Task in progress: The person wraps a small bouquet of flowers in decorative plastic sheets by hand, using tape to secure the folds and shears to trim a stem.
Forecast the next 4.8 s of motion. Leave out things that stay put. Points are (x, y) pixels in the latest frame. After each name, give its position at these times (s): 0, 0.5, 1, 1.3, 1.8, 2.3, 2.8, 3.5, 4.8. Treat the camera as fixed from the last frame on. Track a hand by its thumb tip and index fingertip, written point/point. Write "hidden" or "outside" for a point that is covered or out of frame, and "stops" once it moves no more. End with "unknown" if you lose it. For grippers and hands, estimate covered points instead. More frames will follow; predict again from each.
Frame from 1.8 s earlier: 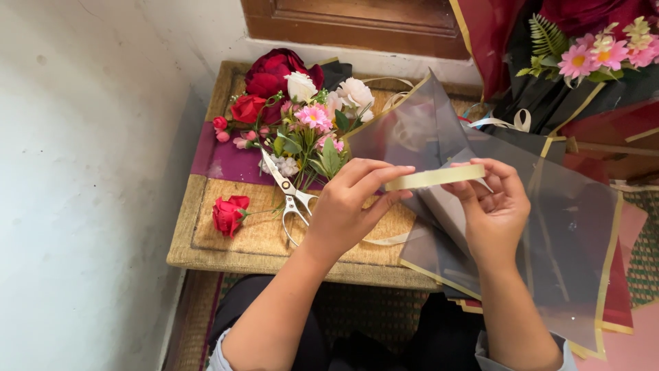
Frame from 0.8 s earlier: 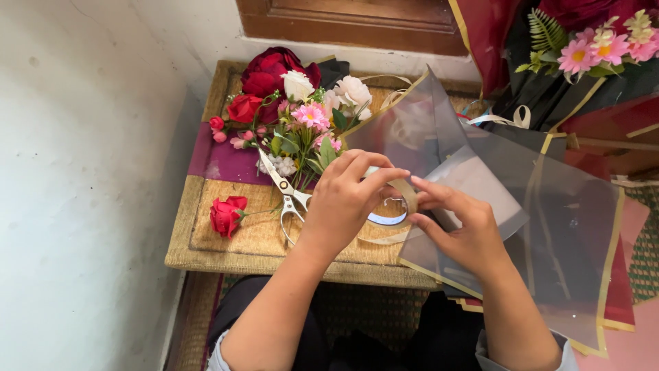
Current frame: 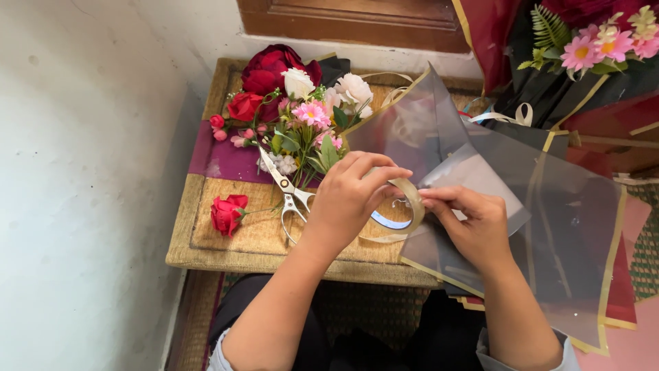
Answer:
roll of clear tape: (393, 206) (422, 206) (421, 191) (416, 191) (419, 193) (417, 200) (414, 213) (407, 216) (281, 233)
silver shears: (288, 190) (288, 190) (288, 190) (288, 190) (288, 190) (288, 190) (288, 190) (288, 190) (312, 201)
left hand: (402, 191)/(405, 173) (440, 224)/(437, 177) (432, 217)/(436, 171) (429, 217)/(433, 171) (427, 219)/(431, 165) (430, 219)/(426, 166) (421, 217)/(428, 186) (414, 217)/(415, 196) (297, 212)/(301, 196)
right hand: (426, 200)/(421, 194) (439, 190)/(435, 189) (443, 188)/(440, 191) (440, 189)/(437, 192) (439, 191)/(434, 197) (446, 194)/(441, 198) (435, 190)/(435, 193) (423, 189)/(432, 187) (318, 225)/(319, 209)

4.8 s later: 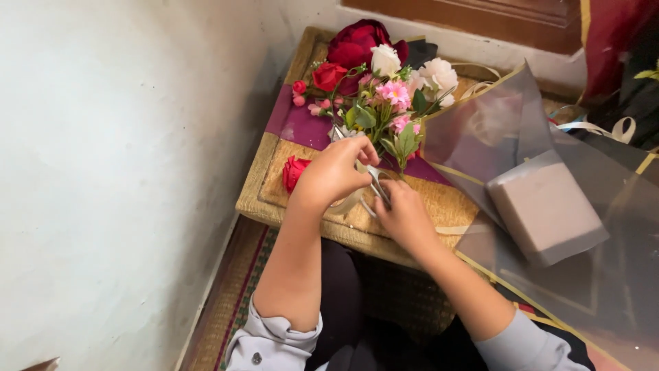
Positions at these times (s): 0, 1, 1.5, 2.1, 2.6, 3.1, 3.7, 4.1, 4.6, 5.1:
roll of clear tape: (345, 198) (375, 171) (377, 170) (380, 173) stops
silver shears: (373, 175) (461, 177) (462, 174) (457, 177) stops
left hand: (365, 180)/(370, 166) (392, 158)/(394, 144) (395, 160)/(399, 147) (399, 166)/(404, 154) stops
right hand: (374, 200)/(376, 185) (482, 208)/(490, 189) (481, 207)/(491, 187) (476, 207)/(486, 187) (482, 204)/(486, 185) stops

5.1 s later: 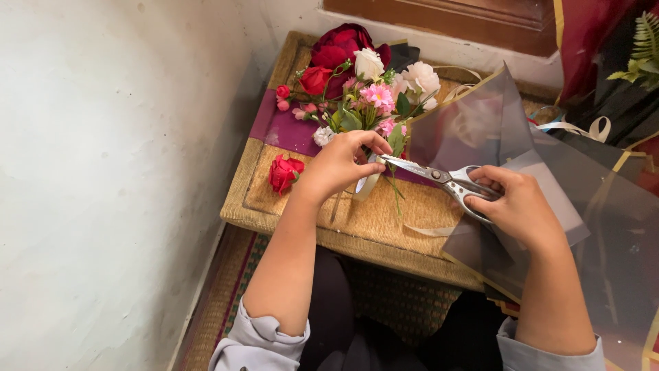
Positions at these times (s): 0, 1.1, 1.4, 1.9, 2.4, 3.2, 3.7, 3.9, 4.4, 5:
silver shears: (441, 176) (441, 176) (442, 176) (444, 176) (443, 172) (446, 167) (416, 166) (405, 171) (389, 181) (377, 182)
left hand: (384, 169)/(389, 157) (384, 169)/(389, 156) (384, 169)/(389, 156) (384, 169)/(389, 154) (379, 164)/(390, 149) (370, 173)/(393, 158) (358, 198)/(385, 197) (361, 203)/(388, 207) (382, 197)/(397, 180) (379, 184)/(391, 168)
right hand: (470, 201)/(470, 186) (470, 200)/(469, 186) (471, 200)/(470, 187) (472, 199)/(472, 184) (470, 197)/(472, 181) (470, 194)/(471, 182) (436, 196)/(442, 175) (424, 199)/(430, 179) (408, 202)/(413, 183) (391, 201)/(394, 185)

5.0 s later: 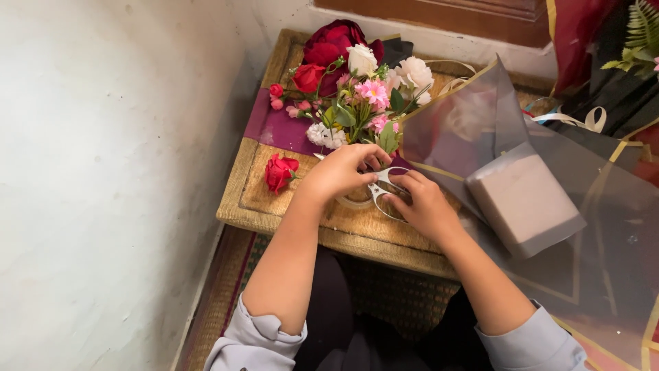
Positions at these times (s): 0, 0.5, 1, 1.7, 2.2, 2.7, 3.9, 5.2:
translucent gold-edged wrapping sheet around a foam block: (528, 196) (528, 196) (528, 196) (528, 196) (528, 196) (569, 175) (568, 179) (572, 179)
left hand: (375, 181)/(386, 164) (378, 184)/(388, 165) (419, 185)/(434, 171) (487, 201)/(499, 186) (496, 191)/(496, 183) (470, 192)/(478, 195) (480, 200)/(476, 207) (486, 193)/(483, 195)
right hand: (387, 198)/(390, 181) (393, 191)/(392, 180) (446, 171)/(448, 154) (509, 183)/(513, 184) (508, 180)/(511, 185) (522, 181)/(520, 184) (505, 214)/(527, 181) (507, 210)/(532, 172)

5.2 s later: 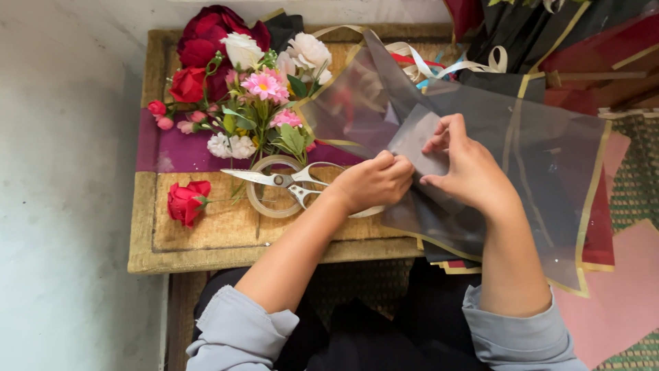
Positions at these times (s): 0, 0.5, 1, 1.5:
left hand: (402, 172)/(401, 174) (404, 163)/(404, 158) (412, 168)/(407, 148) (402, 156)/(410, 149)

